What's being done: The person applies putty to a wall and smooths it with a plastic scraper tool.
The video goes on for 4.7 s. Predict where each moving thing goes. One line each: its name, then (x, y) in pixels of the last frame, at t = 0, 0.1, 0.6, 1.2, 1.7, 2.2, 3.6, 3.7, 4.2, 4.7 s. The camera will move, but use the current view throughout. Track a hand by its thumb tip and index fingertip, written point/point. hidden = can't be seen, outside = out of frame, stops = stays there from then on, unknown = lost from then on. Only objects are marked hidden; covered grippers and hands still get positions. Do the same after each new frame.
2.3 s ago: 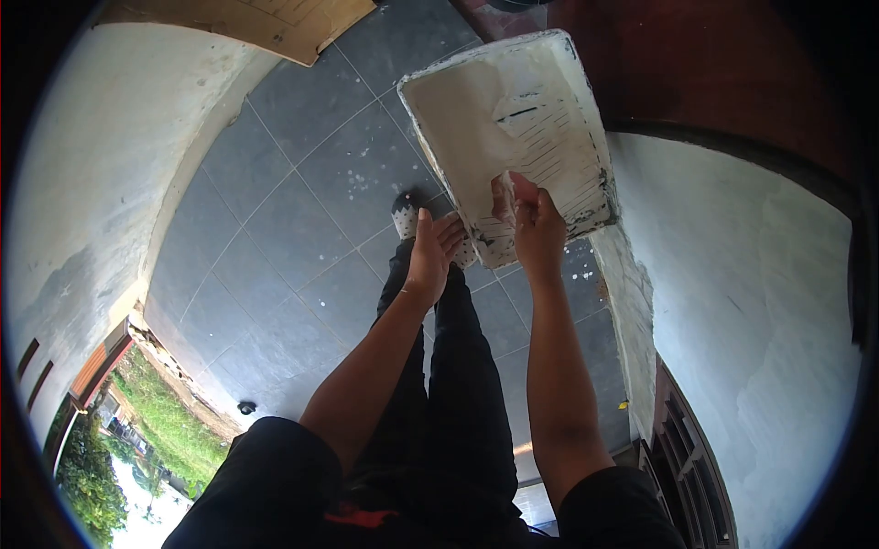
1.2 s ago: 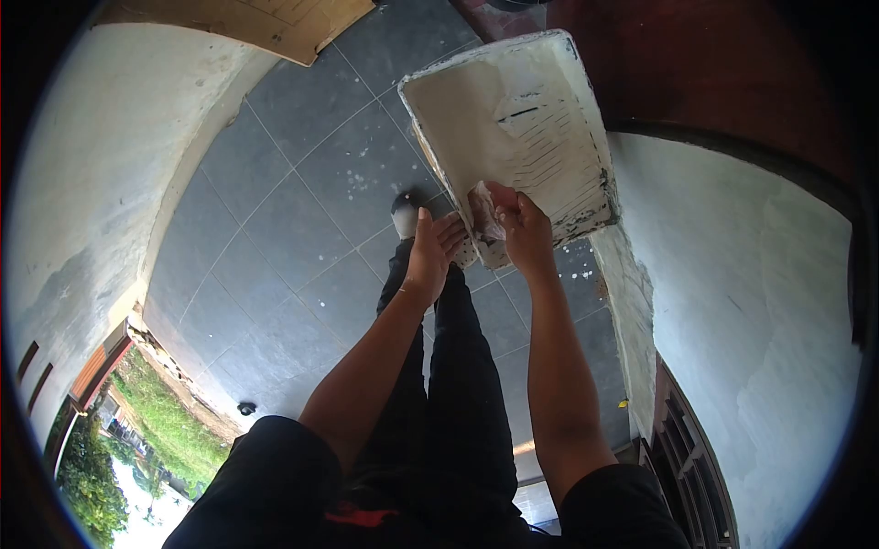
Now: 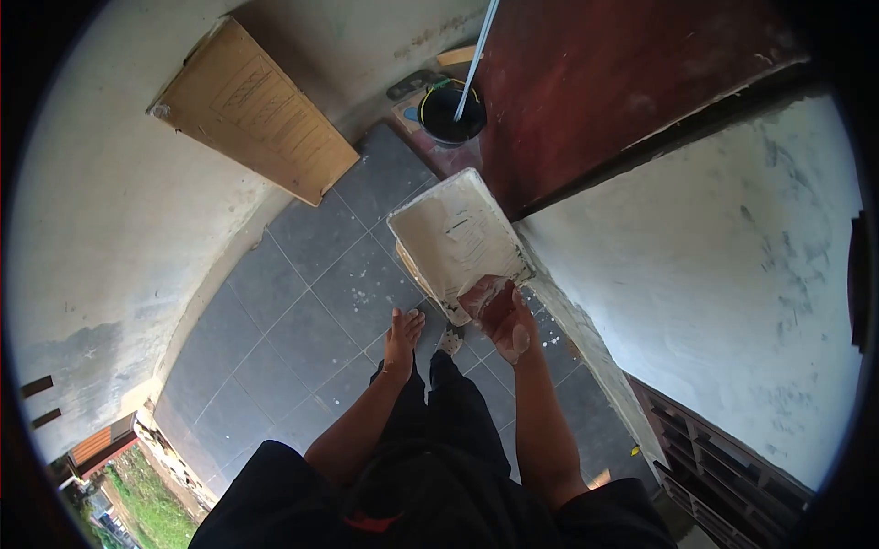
red plastic putty scraper: (489, 302) (496, 303) (602, 337) hidden hidden hidden hidden hidden hidden hidden
left hand: (393, 307)/(417, 311) (397, 302)/(419, 305) (487, 273)/(512, 229) unknown
right hand: (511, 292)/(497, 279) (526, 294)/(507, 280) (648, 351)/(626, 313) unknown

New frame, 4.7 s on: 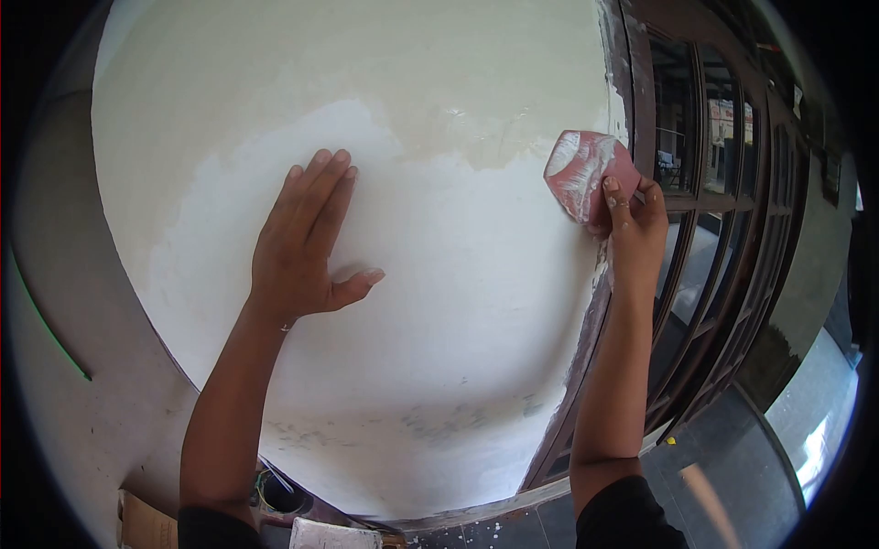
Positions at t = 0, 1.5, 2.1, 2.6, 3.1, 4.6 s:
red plastic putty scraper: (589, 177) (550, 159) (579, 188) (587, 143) (574, 141) (577, 141)
right hand: (608, 176)/(617, 177) (563, 206)/(545, 158) (604, 204)/(615, 186) (621, 146)/(621, 146) (606, 141)/(610, 144) (611, 150)/(613, 151)

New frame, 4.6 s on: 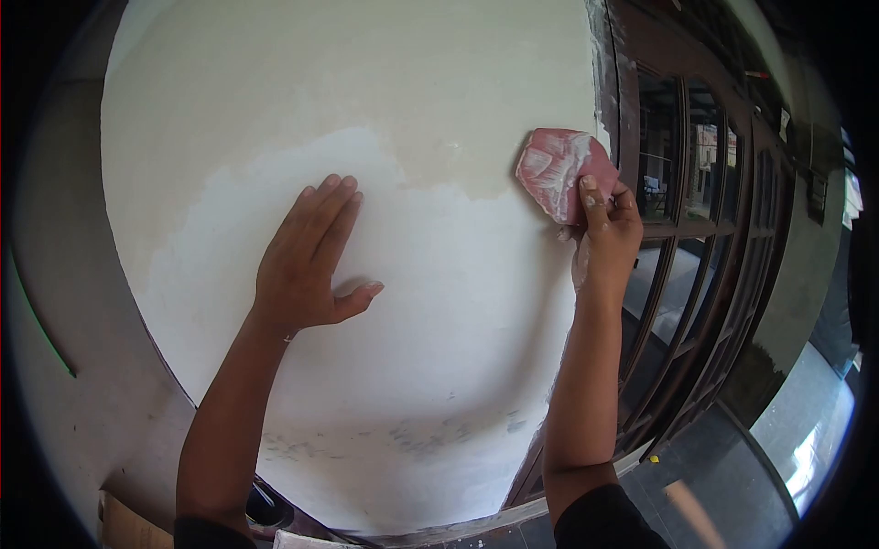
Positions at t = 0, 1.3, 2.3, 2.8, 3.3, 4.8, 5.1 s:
red plastic putty scraper: (564, 174) (583, 196) (554, 172) (551, 189) (579, 216) (594, 205) (585, 201)
right hand: (596, 183)/(597, 184) (601, 194)/(608, 200) (587, 185)/(596, 189) (570, 199)/(581, 201) (593, 212)/(599, 213) (606, 209)/(607, 213) (601, 206)/(604, 208)

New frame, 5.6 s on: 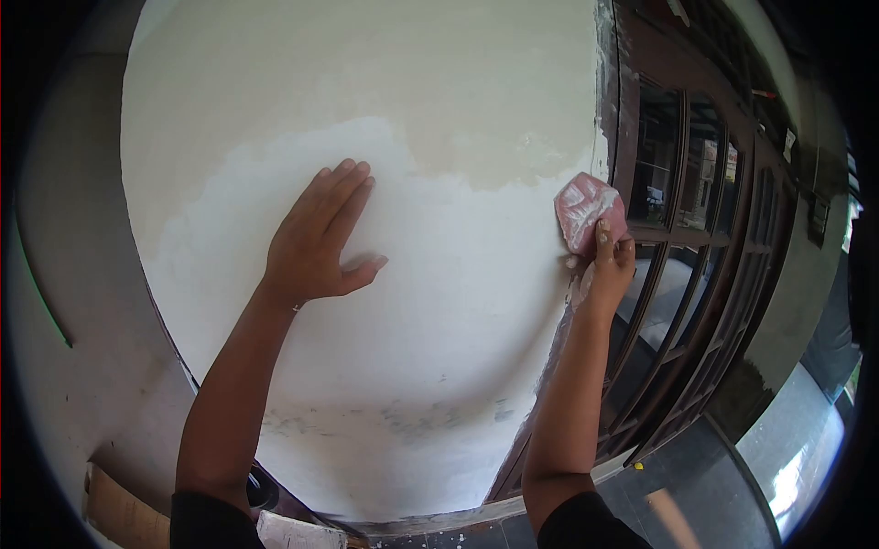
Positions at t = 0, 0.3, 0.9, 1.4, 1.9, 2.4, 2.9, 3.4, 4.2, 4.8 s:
red plastic putty scraper: (591, 214) (499, 359) (342, 546) outside outside outside outside outside (296, 544) (259, 400)
left hand: (369, 250)/(366, 180) (353, 318)/(326, 247) outside/(256, 540) outside outside outside unknown
right hand: (601, 222)/(604, 223) (517, 368)/(519, 355) (357, 529)/(346, 533) outside outside outside outside outside (299, 543)/(296, 538) (288, 410)/(268, 388)

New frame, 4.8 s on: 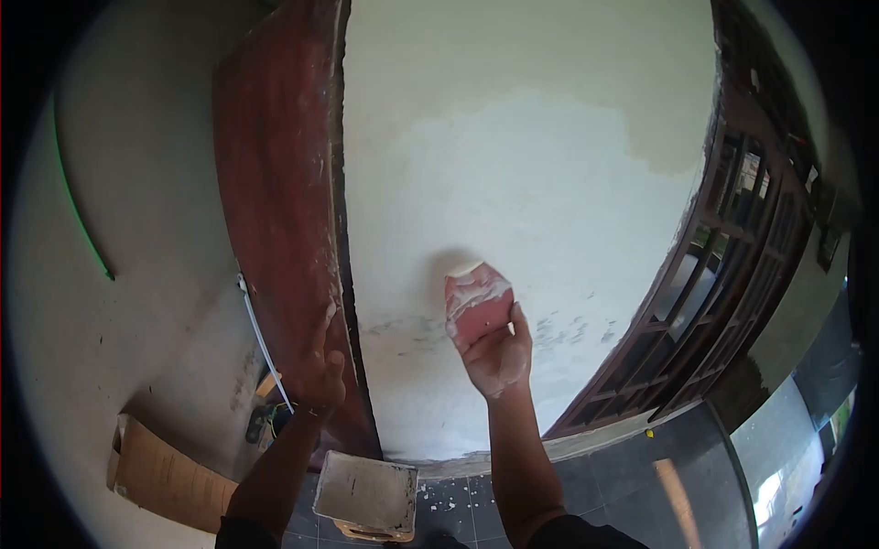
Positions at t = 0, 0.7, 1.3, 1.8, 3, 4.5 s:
red plastic putty scraper: (478, 302) (622, 141) (611, 162) (618, 150) (617, 149) (603, 169)
left hand: (337, 355)/(329, 307) (531, 184)/(541, 124) (532, 184)/(535, 123) (533, 184)/(532, 125) (530, 181)/(534, 125) (528, 179)/(532, 126)
right hand: (518, 305)/(487, 290) (597, 156)/(622, 137) (583, 182)/(604, 161) (590, 173)/(610, 151) (591, 176)/(607, 155) (582, 190)/(595, 169)

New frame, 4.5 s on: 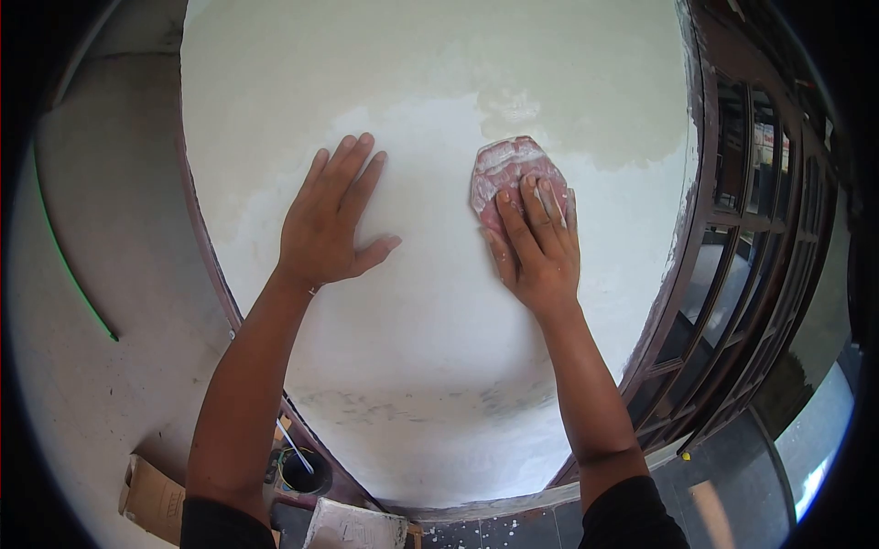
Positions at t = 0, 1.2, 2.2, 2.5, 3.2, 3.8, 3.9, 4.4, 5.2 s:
red plastic putty scraper: (515, 184) (581, 183) (490, 265) (540, 152) (597, 165) (556, 144) (587, 162) (587, 155) (602, 150)
right hand: (489, 224)/(499, 189) (597, 182)/(607, 183) (517, 289)/(517, 258) (560, 158)/(579, 148) (611, 164)/(628, 162) (587, 152)/(604, 147) (603, 163)/(619, 160) (601, 153)/(622, 151) (617, 152)/(634, 152)

